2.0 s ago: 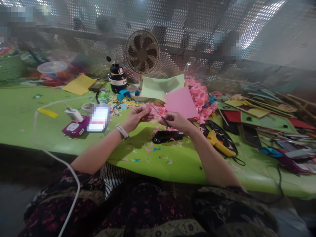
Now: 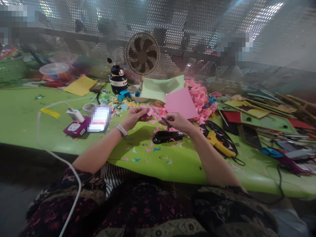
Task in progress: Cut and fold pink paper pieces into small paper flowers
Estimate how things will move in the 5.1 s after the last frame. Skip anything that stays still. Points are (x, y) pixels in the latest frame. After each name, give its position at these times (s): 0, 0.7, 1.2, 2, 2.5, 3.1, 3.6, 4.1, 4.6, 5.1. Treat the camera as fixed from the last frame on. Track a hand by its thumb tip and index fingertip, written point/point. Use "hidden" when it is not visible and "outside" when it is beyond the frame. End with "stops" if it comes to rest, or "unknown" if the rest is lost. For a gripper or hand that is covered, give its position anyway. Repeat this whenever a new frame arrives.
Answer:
dark-handled scissors: (162, 118) (163, 118) (163, 119) (158, 122) (158, 125) (156, 126) (164, 122) (163, 116) (161, 116) (160, 117)
pink paper strip: (150, 111) (149, 110) (150, 116) (145, 110) (137, 113) (146, 116) (142, 120) (143, 104) stops
left hand: (150, 110)/(148, 113) (146, 108)/(149, 110) (149, 113)/(150, 106) (147, 109)/(145, 108) (139, 115)/(137, 116) (148, 121)/(144, 119) (146, 111)/(145, 111) (147, 108)/(145, 109) (149, 107)/(146, 110) (150, 108)/(147, 110)
right hand: (157, 123)/(167, 125) (166, 122)/(170, 122) (165, 122)/(167, 122) (163, 125)/(161, 123) (164, 126)/(160, 124) (165, 129)/(162, 126) (171, 127)/(169, 124) (169, 123)/(168, 120) (159, 122)/(165, 120) (157, 124)/(165, 123)

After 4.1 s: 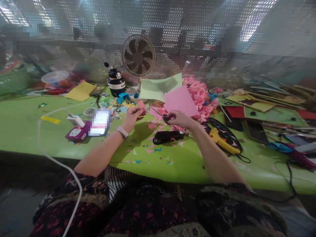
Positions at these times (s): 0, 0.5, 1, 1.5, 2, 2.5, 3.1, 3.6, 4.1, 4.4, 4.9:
right hand: (169, 123)/(168, 120) (158, 123)/(164, 120) (156, 124)/(164, 123) stops

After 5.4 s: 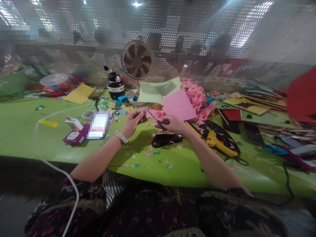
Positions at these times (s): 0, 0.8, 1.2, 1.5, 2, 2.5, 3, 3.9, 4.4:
dark-handled scissors: (157, 120) (157, 124) (157, 124) (160, 122) (175, 119) hidden hidden hidden hidden
pink paper strip: (145, 113) (146, 117) (144, 121) (142, 120) (141, 120) (144, 121) (147, 125) (143, 121) (145, 122)
left hand: (146, 112)/(144, 115) (146, 116)/(147, 111) (146, 116)/(147, 113) (144, 114)/(145, 112) (143, 117)/(144, 113) (146, 117)/(148, 113) (151, 122)/(153, 118) (146, 122)/(147, 121) (148, 124)/(147, 125)
right hand: (153, 127)/(162, 127) (153, 128)/(163, 130) (153, 129)/(163, 131) (156, 125)/(164, 128) (176, 122)/(181, 123) (159, 119)/(155, 117) (154, 125)/(151, 127) (163, 127)/(161, 127) (165, 122)/(166, 123)

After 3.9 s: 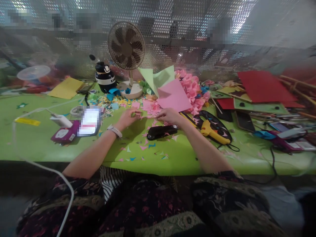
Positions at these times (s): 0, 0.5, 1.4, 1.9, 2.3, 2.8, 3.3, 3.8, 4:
pink paper strip: (137, 115) (139, 115) (143, 118) (141, 121) (139, 124) (140, 128) stops
left hand: (140, 116)/(141, 114) (142, 117)/(142, 118) (146, 118)/(147, 114) (142, 122)/(141, 117) (142, 122)/(138, 121) (142, 112)/(142, 110) (146, 112)/(147, 110) (144, 110)/(144, 105) (146, 111)/(145, 105)
right hand: (158, 119)/(155, 119) (160, 114)/(160, 115) (150, 121)/(148, 123) (158, 108)/(154, 109) (150, 107)/(146, 107) (149, 100)/(148, 101) (147, 113)/(147, 113) (145, 113)/(150, 116) (145, 112)/(151, 115)

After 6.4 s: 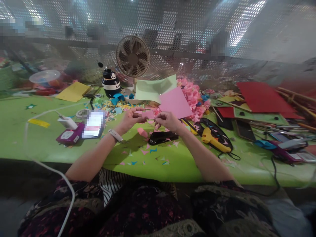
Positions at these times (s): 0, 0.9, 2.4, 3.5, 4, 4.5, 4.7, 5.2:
small pink paper square: (149, 115) (148, 116) (150, 119) (150, 120) (150, 122) (150, 122) (151, 121) (139, 113)
left hand: (148, 118)/(145, 110) (148, 114)/(148, 117) (151, 123)/(152, 123) (152, 125)/(152, 126) (148, 125)/(147, 128) (151, 125)/(148, 128) (150, 121)/(149, 124) (148, 118)/(147, 120)
right hand: (152, 120)/(156, 122) (148, 117)/(151, 123) (149, 118)/(152, 120) (149, 117)/(155, 122) (149, 123)/(153, 127) (151, 121)/(153, 125) (152, 119)/(154, 123) (175, 123)/(177, 120)

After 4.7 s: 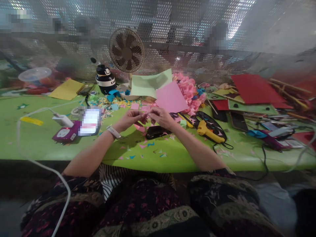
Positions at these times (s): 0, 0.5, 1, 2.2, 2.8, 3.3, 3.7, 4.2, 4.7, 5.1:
dark-handled scissors: hidden (167, 116) (170, 110) (150, 114) stops
small pink paper square: (147, 115) (135, 108) (134, 107) (137, 106) (138, 106) (139, 107) stops
left hand: (147, 116)/(146, 119) (145, 113)/(144, 115) (143, 111)/(143, 114) (141, 106)/(140, 109) stops
right hand: (148, 113)/(151, 117) (171, 118)/(173, 115) (174, 114)/(177, 116) (146, 120)/(155, 120) (148, 118)/(155, 118) stops

